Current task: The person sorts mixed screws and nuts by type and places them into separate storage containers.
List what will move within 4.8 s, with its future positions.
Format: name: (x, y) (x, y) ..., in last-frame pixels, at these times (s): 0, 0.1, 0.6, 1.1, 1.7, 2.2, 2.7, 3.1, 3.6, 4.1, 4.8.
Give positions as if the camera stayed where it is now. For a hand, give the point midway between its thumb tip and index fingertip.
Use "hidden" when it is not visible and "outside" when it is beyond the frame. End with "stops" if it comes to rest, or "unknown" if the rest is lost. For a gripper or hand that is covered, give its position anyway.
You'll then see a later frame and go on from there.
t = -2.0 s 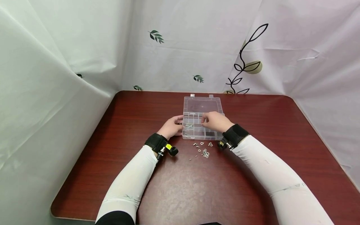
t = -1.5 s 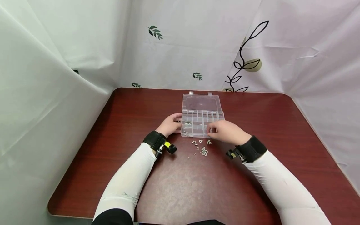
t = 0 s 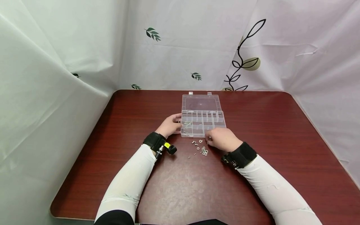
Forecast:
short silver screw: (208, 140) (207, 140) (206, 141) (204, 140) (205, 127) (200, 118) (199, 120) (198, 120) hidden hidden hidden
short silver screw: (196, 145) (196, 145) (196, 145) (196, 145) (196, 145) (196, 145) (196, 145) (196, 145) (196, 145) (196, 145) (196, 128)
right hand: (212, 143) (211, 143) (208, 145) (208, 145) (208, 130) (202, 121) (200, 122) (200, 122) (197, 141) (198, 147) (197, 132)

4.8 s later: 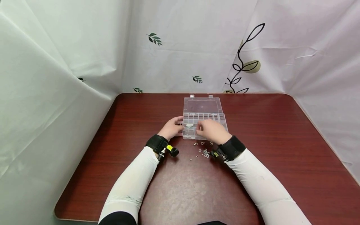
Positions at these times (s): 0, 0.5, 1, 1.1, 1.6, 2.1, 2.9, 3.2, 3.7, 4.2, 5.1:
short silver screw: (198, 130) (201, 123) (201, 124) (201, 124) hidden hidden hidden hidden hidden hidden hidden
short silver screw: (195, 144) (195, 144) (195, 144) (195, 144) (195, 144) (195, 144) (194, 144) (194, 144) (195, 132) (201, 123) (202, 125)
right hand: (199, 133) (202, 125) (202, 126) (203, 126) (202, 127) (197, 142) (198, 146) (198, 147) (196, 136) (203, 124) (204, 126)

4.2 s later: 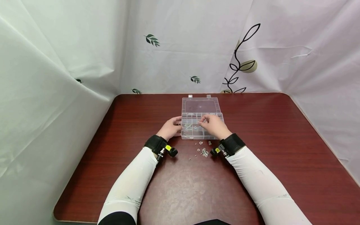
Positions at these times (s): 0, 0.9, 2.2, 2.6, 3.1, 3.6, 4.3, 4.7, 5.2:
flat silver washer: hidden hidden hidden hidden hidden (206, 154) (206, 153) (206, 153) (205, 147)
right hand: (201, 124) (202, 126) (211, 154) (213, 154) (211, 155) (210, 155) (212, 155) (212, 154) (210, 149)

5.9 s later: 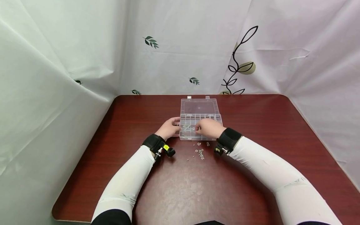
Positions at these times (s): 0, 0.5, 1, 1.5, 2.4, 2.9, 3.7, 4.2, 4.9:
flat silver washer: (196, 131) (195, 133) (195, 139) (195, 139) hidden hidden hidden hidden hidden
flat silver washer: (199, 144) (199, 144) (199, 144) (198, 145) (197, 144) (197, 145) (195, 136) (195, 134) (194, 139)
right hand: (197, 135) (197, 137) (196, 134) (201, 146) (202, 146) (202, 148) (198, 140) (197, 137) (197, 135)

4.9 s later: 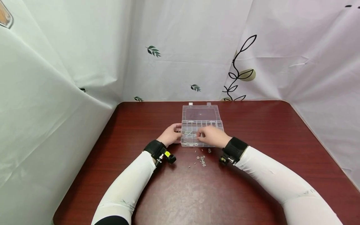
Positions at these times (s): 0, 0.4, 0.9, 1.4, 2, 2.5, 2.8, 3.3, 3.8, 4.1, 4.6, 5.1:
silver hex nut: (209, 151) (209, 151) (209, 150) (207, 150) (204, 140) (207, 130) (207, 130) hidden hidden hidden hidden hidden
right hand: (199, 140) (210, 150) (212, 153) (212, 153) (207, 143) (209, 133) (209, 132) (206, 135) (201, 157) stops

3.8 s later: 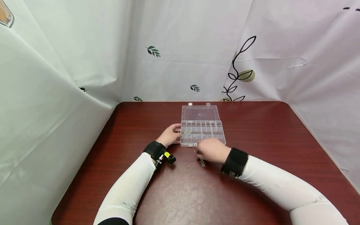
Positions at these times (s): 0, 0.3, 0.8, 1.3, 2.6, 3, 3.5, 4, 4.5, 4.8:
silver hex nut: (197, 157) (197, 157) (196, 156) (195, 156) (207, 130) (209, 131) stops
right hand: (200, 157) (200, 160) (200, 160) (200, 159) (210, 132) (211, 132) (211, 133) (212, 134) (214, 152) (216, 153)

